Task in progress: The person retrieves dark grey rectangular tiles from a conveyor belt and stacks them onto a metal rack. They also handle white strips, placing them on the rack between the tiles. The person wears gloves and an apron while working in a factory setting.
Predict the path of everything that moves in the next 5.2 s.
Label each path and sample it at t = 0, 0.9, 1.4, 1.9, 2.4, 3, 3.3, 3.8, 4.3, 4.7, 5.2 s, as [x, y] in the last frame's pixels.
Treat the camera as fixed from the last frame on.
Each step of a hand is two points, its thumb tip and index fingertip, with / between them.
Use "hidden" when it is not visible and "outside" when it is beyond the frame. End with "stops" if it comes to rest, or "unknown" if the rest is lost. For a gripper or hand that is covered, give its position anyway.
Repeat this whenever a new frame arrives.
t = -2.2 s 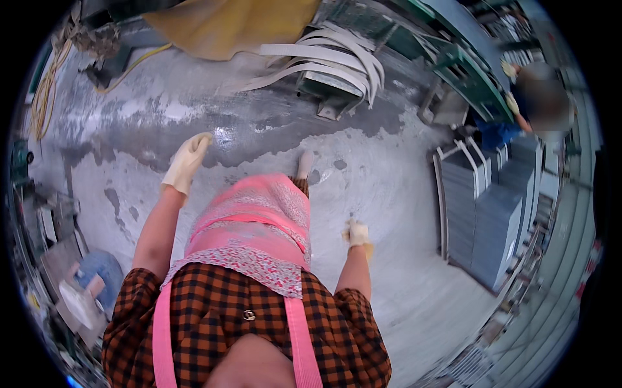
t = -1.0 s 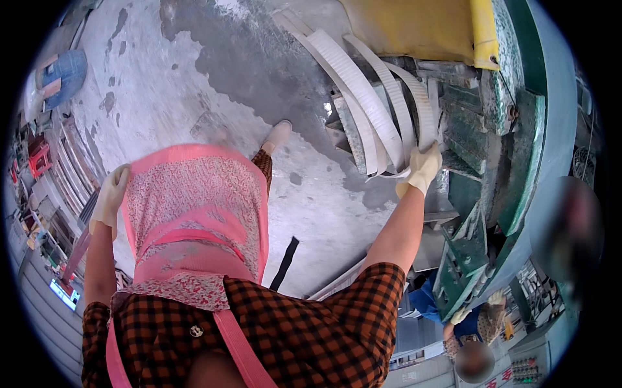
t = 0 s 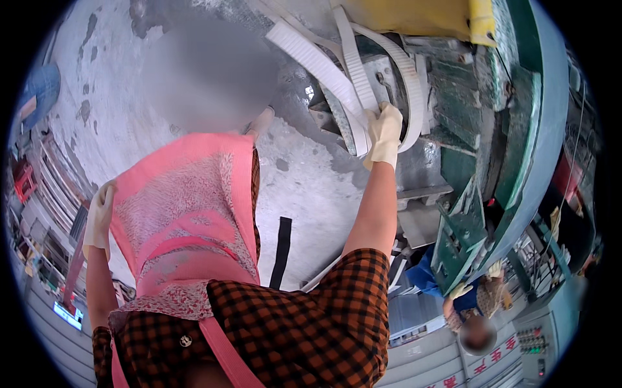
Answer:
long white ribbed strip: [368, 99] [275, 181] [133, 174] [78, 197] [74, 186] [71, 191] [72, 186] [74, 186] [75, 182] [69, 186] [44, 222]
left hand: [110, 186]/[112, 182] [104, 65]/[159, 25] [27, 176]/[19, 156] [35, 228]/[25, 221] [27, 214]/[18, 205] [28, 217]/[18, 206] [27, 211]/[18, 202] [28, 211]/[19, 200] [25, 206]/[16, 193] [26, 185]/[24, 166] [31, 210]/[26, 200]
right hand: [370, 111]/[380, 107] [249, 180]/[251, 177] [135, 214]/[93, 195] [107, 194]/[89, 174] [128, 174]/[109, 152] [134, 163]/[121, 145] [136, 163]/[122, 142] [136, 168]/[122, 147] [135, 175]/[126, 165] [150, 176]/[139, 156] [122, 157]/[117, 141]

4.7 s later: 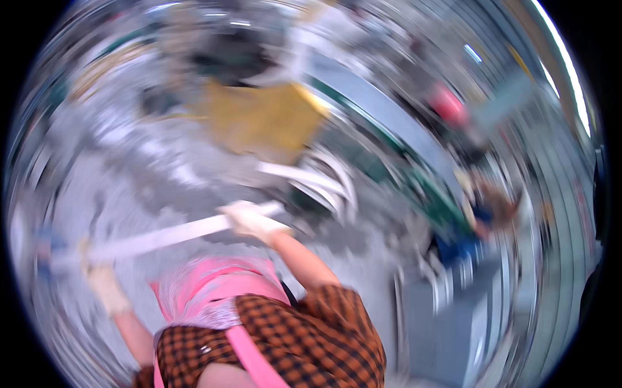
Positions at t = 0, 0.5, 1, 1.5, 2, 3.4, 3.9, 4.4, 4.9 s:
long white ribbed strip: [167, 236] [136, 252] [82, 305] hidden hidden hidden hidden hidden [52, 342]
left hand: [84, 256]/[83, 242] [84, 280]/[80, 267] [70, 348]/[64, 342] unknown
right hand: [236, 225]/[227, 216] [216, 216]/[210, 211] [123, 231]/[111, 228] [23, 223]/[15, 229] unknown

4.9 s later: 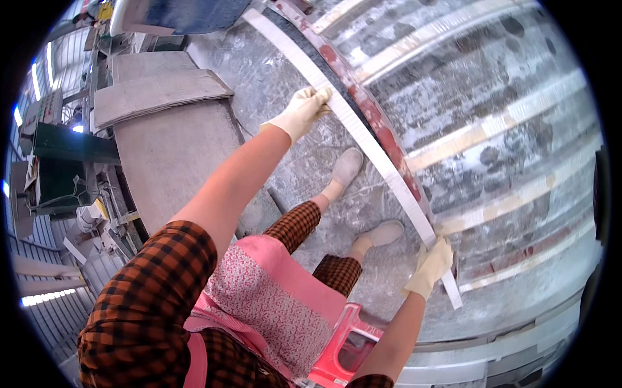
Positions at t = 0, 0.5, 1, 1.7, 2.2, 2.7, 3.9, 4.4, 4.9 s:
long white ribbed strip: [374, 150] [382, 129] [383, 127] [402, 162] [405, 166] [398, 159] hidden hidden hidden
dark grey rectangular tile: hidden hidden hidden hidden hidden hidden [228, 319] [215, 325] [228, 329]
left hand: [331, 89]/[331, 94] [349, 75]/[354, 84] [349, 71]/[350, 86] [346, 64]/[347, 76] [345, 65]/[347, 75] [343, 60]/[338, 66] [233, 346]/[241, 350] [227, 337]/[236, 337] [245, 344]/[255, 345]
right hand: [426, 246]/[441, 234] [427, 235]/[445, 230] [426, 234]/[447, 227] [426, 233]/[442, 227] [436, 263]/[450, 279] [441, 261]/[448, 266] [166, 288]/[174, 280] [195, 314]/[197, 306] [200, 324]/[198, 313]

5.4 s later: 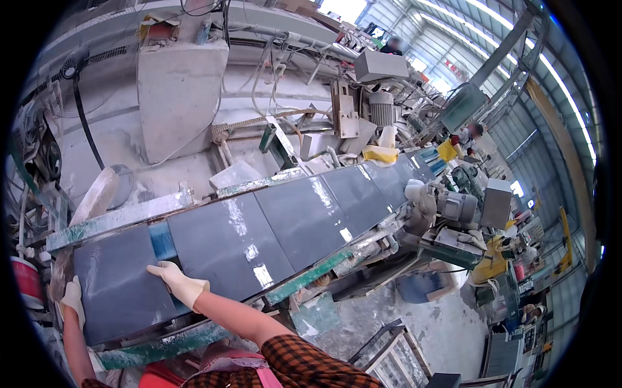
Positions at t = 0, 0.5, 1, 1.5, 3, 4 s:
dark grey rectangular tile: [121, 283] [218, 285] [389, 357] hidden [347, 371] outside
dark grey rectangular tile: [229, 247] [229, 247] [219, 237] [209, 235] [197, 253] [392, 303]
left hand: [73, 279]/[73, 286] [163, 238]/[169, 235] [226, 252]/[206, 247] [178, 245]/[164, 253] [158, 265]/[160, 240] [409, 296]/[412, 299]
right hand: [146, 264]/[144, 265] [262, 298]/[248, 283] [388, 381]/[383, 371] [346, 385]/[347, 384] [354, 375]/[351, 371] outside

